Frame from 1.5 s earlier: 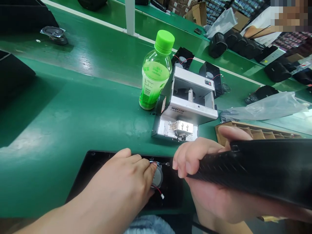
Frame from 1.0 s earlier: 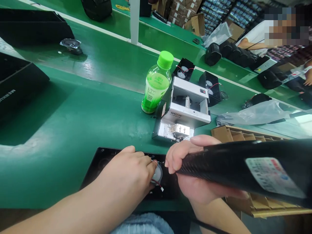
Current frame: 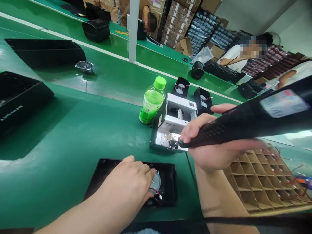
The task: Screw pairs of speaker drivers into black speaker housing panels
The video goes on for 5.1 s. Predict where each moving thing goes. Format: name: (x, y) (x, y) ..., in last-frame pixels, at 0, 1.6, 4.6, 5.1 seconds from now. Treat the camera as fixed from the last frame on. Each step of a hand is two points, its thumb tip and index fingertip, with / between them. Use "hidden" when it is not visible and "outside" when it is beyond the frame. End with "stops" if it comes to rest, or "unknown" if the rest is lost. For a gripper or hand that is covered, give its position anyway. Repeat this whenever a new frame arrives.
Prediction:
black electric screwdriver: (251, 120) (272, 124) hidden hidden
right hand: (309, 135)/(222, 107) outside/(258, 105) unknown

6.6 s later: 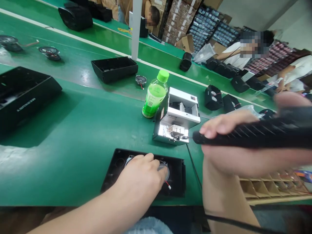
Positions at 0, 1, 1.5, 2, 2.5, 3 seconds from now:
black electric screwdriver: (261, 133) hidden hidden (182, 160) (192, 161) (232, 121)
left hand: (156, 178)/(159, 176) (154, 193)/(157, 188) (154, 193)/(157, 188) (155, 193)/(157, 188) (153, 194)/(157, 189) (165, 188)/(165, 181)

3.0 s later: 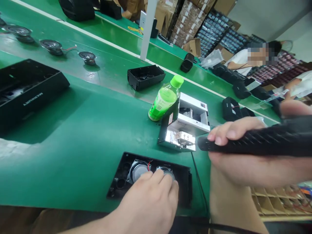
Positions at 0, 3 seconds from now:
black electric screwdriver: (261, 140) (280, 146)
left hand: (170, 197)/(170, 189) (139, 177)/(151, 173)
right hand: outside/(275, 103) outside/(310, 105)

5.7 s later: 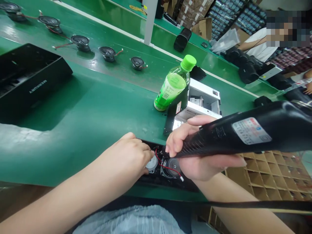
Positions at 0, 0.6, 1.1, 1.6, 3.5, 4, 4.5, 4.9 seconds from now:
black electric screwdriver: (241, 135) (239, 139) (249, 157) outside (212, 196) (220, 195) (228, 194) (237, 191)
left hand: (146, 169)/(149, 165) (145, 172)/(147, 165) (144, 171)/(147, 166) (143, 168)/(151, 162) (146, 168)/(144, 173) (145, 168)/(144, 173) (150, 170)/(147, 173) (151, 169)/(155, 171)
right hand: (256, 164)/(192, 122) (242, 176)/(181, 128) (231, 197)/(178, 128) unknown

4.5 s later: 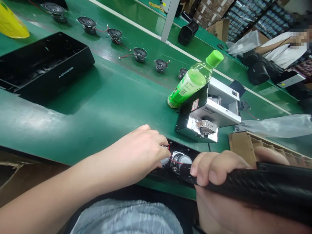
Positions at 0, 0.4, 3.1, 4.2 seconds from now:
black electric screwdriver: (258, 187) (275, 181) (246, 202) hidden
left hand: (162, 162)/(159, 164) (164, 160)/(168, 163) (157, 161)/(155, 161) (154, 171)/(164, 162)

